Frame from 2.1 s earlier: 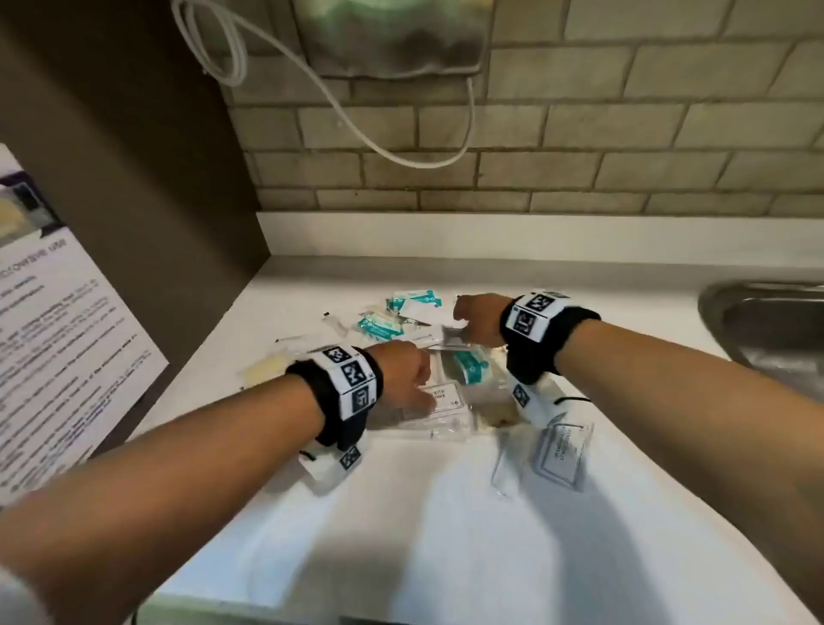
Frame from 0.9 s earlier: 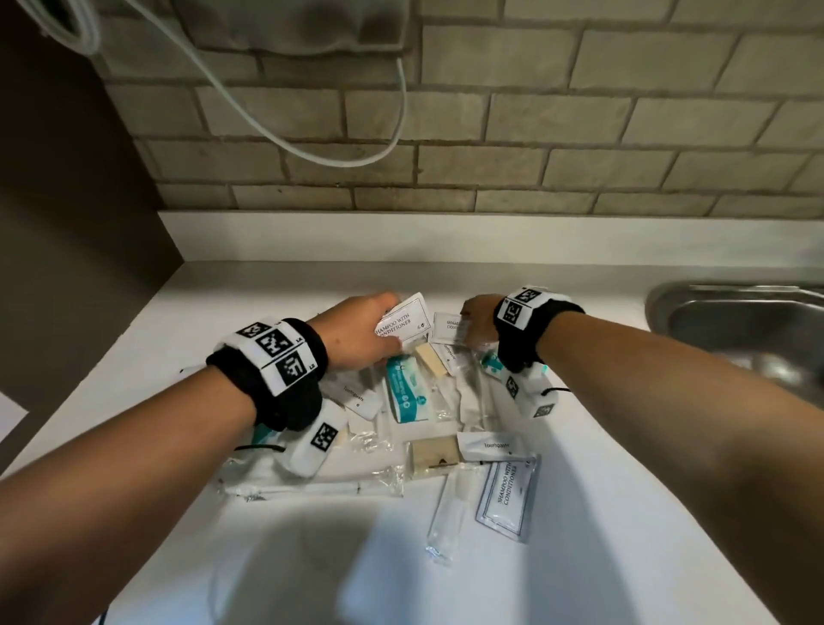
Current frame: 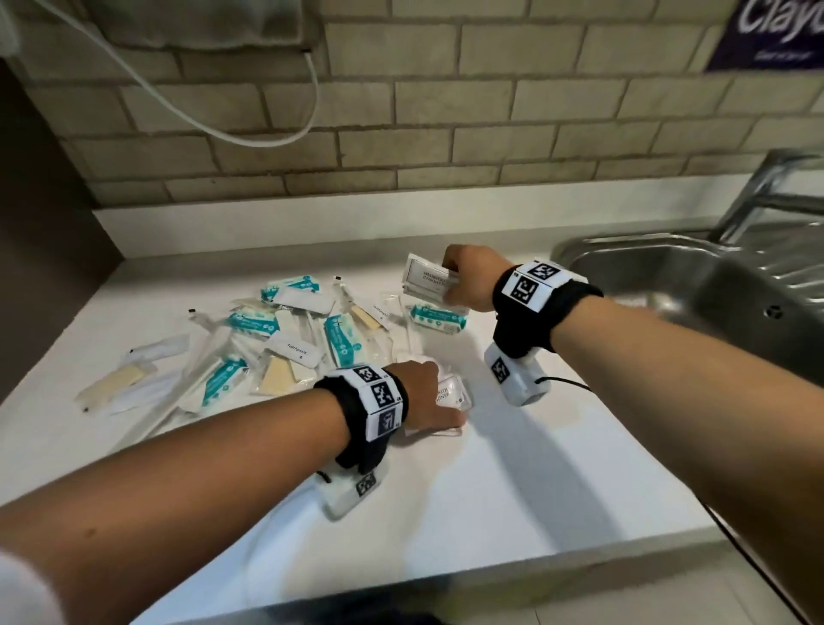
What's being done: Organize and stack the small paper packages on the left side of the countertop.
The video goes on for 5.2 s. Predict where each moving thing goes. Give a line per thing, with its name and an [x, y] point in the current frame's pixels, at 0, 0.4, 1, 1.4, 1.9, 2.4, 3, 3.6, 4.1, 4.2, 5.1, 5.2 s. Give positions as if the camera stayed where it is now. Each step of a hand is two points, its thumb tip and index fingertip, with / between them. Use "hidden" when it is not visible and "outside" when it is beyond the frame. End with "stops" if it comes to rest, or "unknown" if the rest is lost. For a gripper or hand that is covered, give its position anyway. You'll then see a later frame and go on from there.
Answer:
stack of white paper sachets: [449, 390] [465, 398] [338, 308] [218, 259] [30, 254] [45, 270] [103, 288] [168, 284] [150, 310] [145, 316] [99, 305] [73, 305]
white shampoo sachet: [427, 278] [427, 306] [369, 309] [230, 240] hidden hidden hidden hidden hidden hidden hidden hidden
white shampoo sachet: [448, 410] [468, 404] hidden hidden hidden hidden hidden hidden hidden hidden hidden hidden
white shampoo sachet: [305, 300] [305, 300] [305, 300] [305, 300] [305, 300] [305, 300] [305, 300] [264, 277] [194, 282] [185, 286] hidden hidden
white toothpaste sachet: [144, 392] [144, 392] [144, 392] [144, 392] [144, 392] [127, 400] [167, 424] stops
white comb in clear wrapper: [174, 393] [174, 393] [174, 393] [174, 393] [174, 393] [174, 393] [197, 443] [218, 468] stops
left hand: [469, 417]/[433, 379] [448, 435]/[440, 399] [345, 349]/[349, 318] [216, 300]/[228, 259] outside/[12, 233] [8, 252]/outside [73, 274]/[70, 261] [143, 272]/[142, 259] [118, 297]/[132, 278] [110, 303]/[126, 285] [69, 286]/[84, 282] [47, 292]/[55, 283]
right hand: [451, 295]/[449, 276] [451, 326]/[443, 297] [377, 315]/[385, 318] [250, 265]/[261, 244] [53, 252]/[99, 264] [144, 405]/[146, 391] [178, 371]/[179, 368] [261, 279]/[268, 271] [192, 269]/[163, 267] [177, 272]/[154, 269] [82, 274]/[75, 267] [102, 254]/[101, 254]

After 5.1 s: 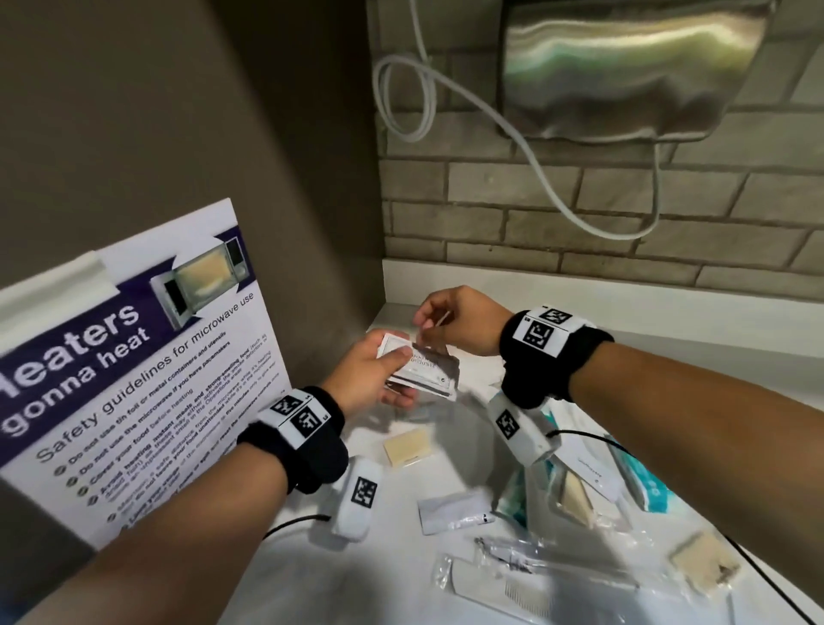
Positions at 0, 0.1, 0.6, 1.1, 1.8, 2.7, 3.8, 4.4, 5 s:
stack of white paper sachets: [421, 367] [398, 360] [379, 342] [423, 361] [428, 402] [419, 433] [423, 362] stops
square soap in clear wrapper: [408, 447] [408, 447] [399, 448] [446, 510] [495, 513] stops
left hand: [407, 346]/[411, 341] [385, 345]/[387, 336] [367, 332]/[365, 323] [414, 347]/[416, 337] [432, 397]/[439, 379] [394, 434]/[403, 418] [401, 352]/[393, 336] [408, 357]/[415, 331] [405, 373]/[418, 354]
right hand: [420, 337]/[414, 328] [429, 317]/[423, 315] [396, 455]/[389, 405] [447, 518]/[445, 483] [433, 438]/[439, 380] [439, 440]/[444, 426] [438, 368]/[449, 369] [429, 375]/[435, 351] [440, 382]/[442, 365]

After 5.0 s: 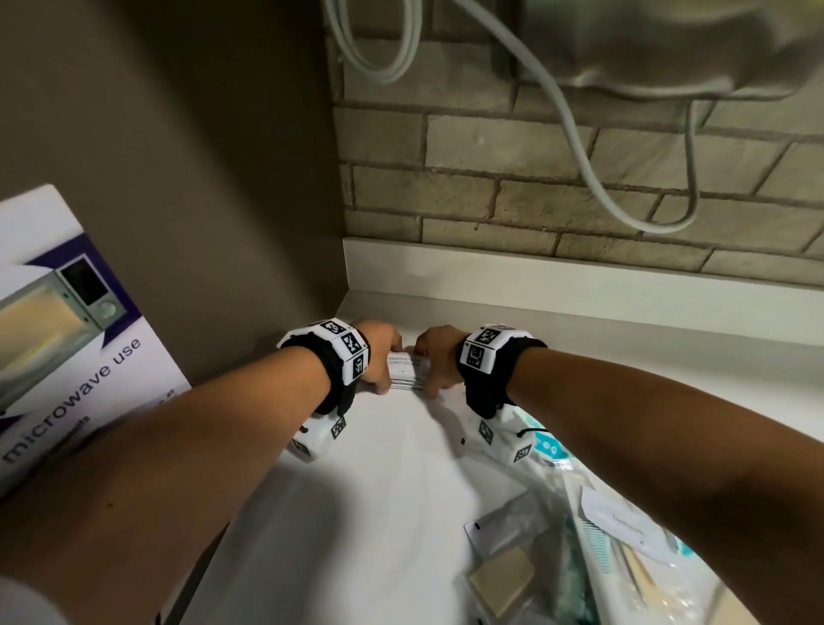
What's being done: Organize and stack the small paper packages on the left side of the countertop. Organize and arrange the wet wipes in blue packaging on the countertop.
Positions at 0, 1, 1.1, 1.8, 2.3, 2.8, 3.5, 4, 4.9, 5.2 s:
blue wet wipes pack: hidden [550, 383] [549, 379] [660, 462] [665, 473] [703, 411] outside [804, 490] outside outside
blue wet wipes pack: [546, 443] [542, 438] [544, 438] [592, 403] [609, 560] [657, 579] outside outside outside outside
blue wet wipes pack: [708, 538] [708, 538] [708, 538] [708, 538] [747, 579] [724, 467] outside outside outside outside
blue wet wipes pack: [573, 573] [573, 573] [573, 573] [573, 573] [573, 573] [610, 607] [781, 464] [815, 457] outside outside
blue wet wipes pack: [809, 500] [809, 500] [809, 500] [809, 500] [809, 500] [809, 500] [809, 500] outside outside outside
left hand: [381, 390]/[395, 362] [513, 444]/[516, 404] [514, 444]/[541, 400] [559, 420]/[565, 358] [588, 582]/[556, 496] [658, 619]/[593, 541] [778, 498]/[743, 424] [807, 475]/[781, 412] outside/[814, 440] outside/[795, 398]
right hand: [423, 399]/[425, 374] [567, 402]/[556, 366] [564, 401]/[557, 363] [660, 496]/[677, 462] [671, 540]/[677, 481] [695, 475]/[700, 405] outside outside/[811, 506] outside outside

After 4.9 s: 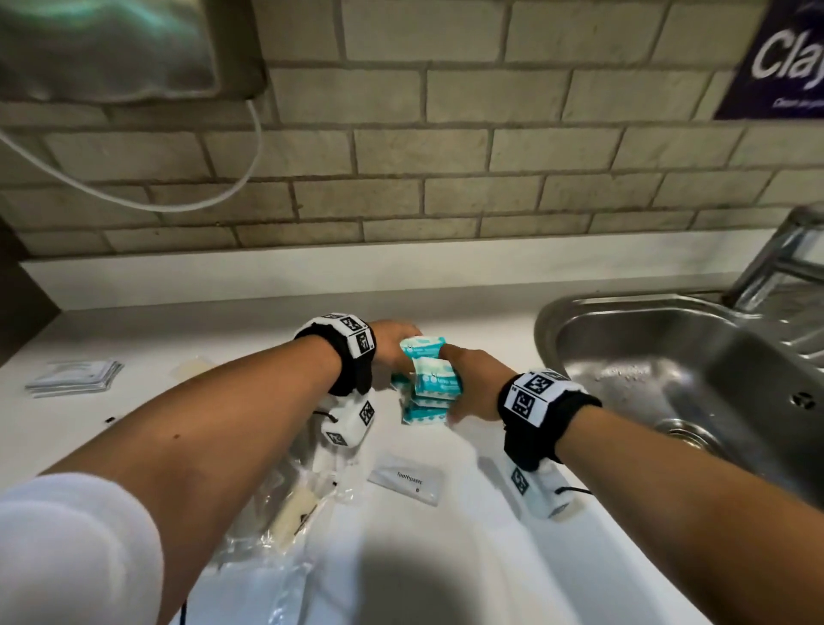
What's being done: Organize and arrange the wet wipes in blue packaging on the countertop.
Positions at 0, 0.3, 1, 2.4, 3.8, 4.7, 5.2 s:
blue wet wipes pack: [435, 379] [447, 372] [443, 397] [433, 457] stops
blue wet wipes pack: [422, 347] [423, 325] [427, 351] [421, 367] [416, 348] stops
blue wet wipes pack: [430, 399] [439, 397] [430, 426] stops
blue wet wipes pack: [388, 370] [405, 372] [423, 373] [422, 387] [419, 368] stops
blue wet wipes pack: [425, 415] [424, 412] [413, 406] [424, 407] [428, 395] [420, 398] [421, 395]
left hand: [416, 378]/[417, 356] [419, 328]/[413, 326] [427, 375]/[420, 334] [402, 451]/[401, 415] [406, 374]/[391, 341] [399, 414]/[393, 402] [401, 403]/[396, 396]
right hand: [449, 419]/[435, 363] [457, 419]/[446, 374] [445, 447]/[446, 388] [451, 485]/[449, 430] [434, 369]/[444, 352] [431, 415]/[446, 384] [434, 408]/[448, 378]

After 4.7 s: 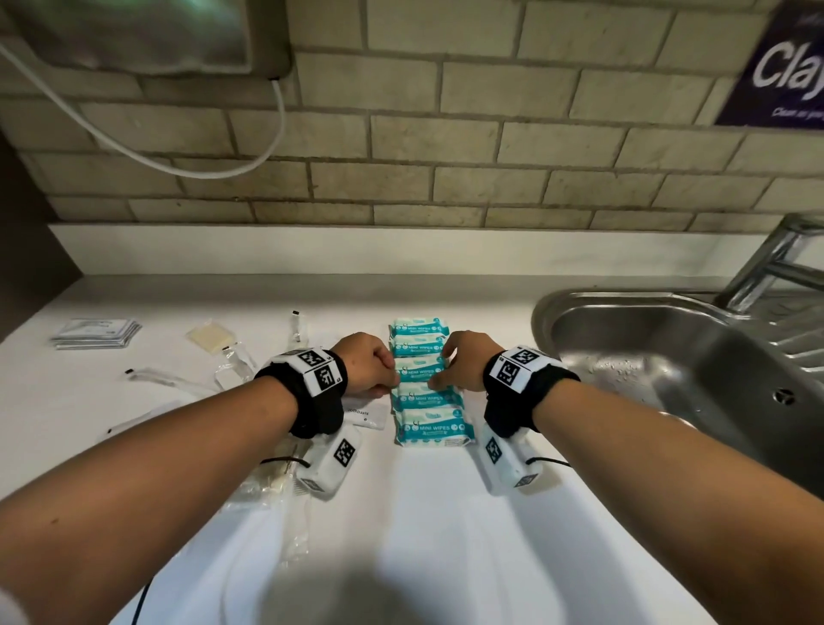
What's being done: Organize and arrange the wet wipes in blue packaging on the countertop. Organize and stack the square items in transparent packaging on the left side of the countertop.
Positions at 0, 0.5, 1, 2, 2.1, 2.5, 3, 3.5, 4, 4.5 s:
blue wet wipes pack: [427, 398] [427, 398] [413, 401] [408, 396] [406, 395] hidden hidden hidden hidden hidden
blue wet wipes pack: [420, 371] [421, 368] [404, 373] [402, 368] stops
square soap in clear wrapper: [278, 462] [278, 462] [278, 462] [278, 462] [278, 462] [278, 462] [275, 388] [273, 322] [293, 333] [305, 325]
square soap in clear wrapper: [212, 338] [212, 338] [212, 338] [212, 338] [212, 338] [212, 338] [212, 338] [212, 338] [222, 342] [230, 353]
left hand: [399, 383]/[394, 372] [401, 372]/[397, 367] [408, 353]/[413, 323] [401, 340]/[408, 318] [387, 331]/[397, 309] [250, 387]/[248, 379] [233, 435]/[212, 428] [203, 420]/[180, 419] [200, 331]/[229, 312] [230, 345]/[223, 344]
right hand: [429, 384]/[445, 359] [433, 379]/[447, 353] [423, 446]/[405, 392] [422, 437]/[400, 388] [417, 438]/[401, 388] [298, 444]/[291, 425] [282, 478]/[289, 450] [297, 318]/[287, 302] [285, 354]/[310, 335] [312, 320]/[321, 317]

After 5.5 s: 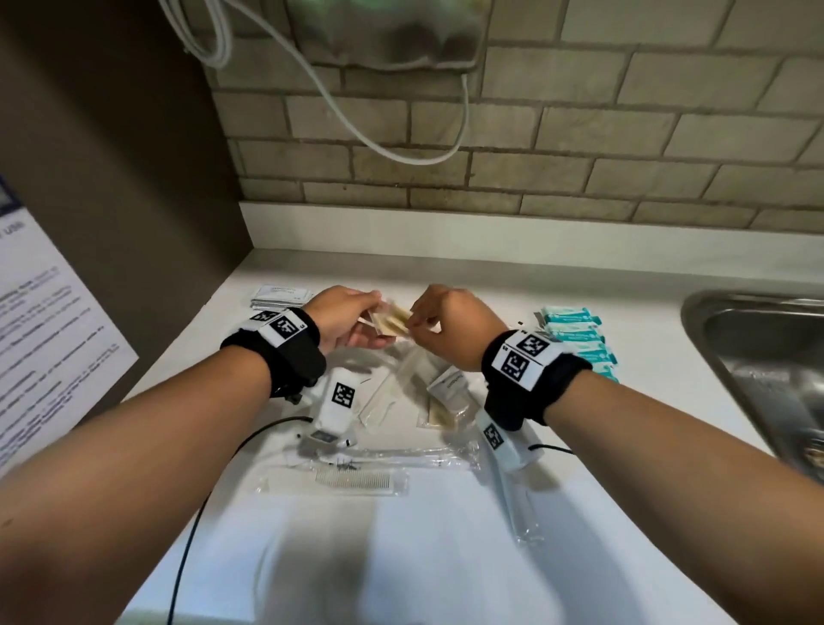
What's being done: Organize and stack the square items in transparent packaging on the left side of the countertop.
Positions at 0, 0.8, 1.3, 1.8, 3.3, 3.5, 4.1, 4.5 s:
square soap in clear wrapper: [397, 320] [395, 331] [368, 312] [337, 317] [263, 355] [259, 356] [263, 376] [264, 373]
square soap in clear wrapper: [388, 322] [392, 330] [366, 309] [335, 314] [261, 353] [258, 355] [263, 376] [264, 373]
square soap in clear wrapper: [326, 410] [326, 410] [326, 410] [326, 410] [342, 394] [275, 381] [264, 377] [265, 373]
square soap in clear wrapper: [439, 412] [439, 412] [439, 412] [437, 412] [261, 358] [257, 357] [261, 376] [262, 373]
left hand: [382, 296]/[388, 314] [401, 302]/[402, 305] [359, 300]/[362, 287] [326, 304]/[332, 289] [252, 336]/[260, 325] [253, 340]/[261, 333] [263, 345]/[269, 362] [257, 398]/[257, 355]
right hand: [414, 330]/[409, 331] [418, 340]/[409, 309] [443, 378]/[435, 369] [438, 417]/[421, 396] [344, 403]/[338, 382] [290, 387]/[285, 360] [271, 381]/[289, 356] [269, 393]/[289, 371]

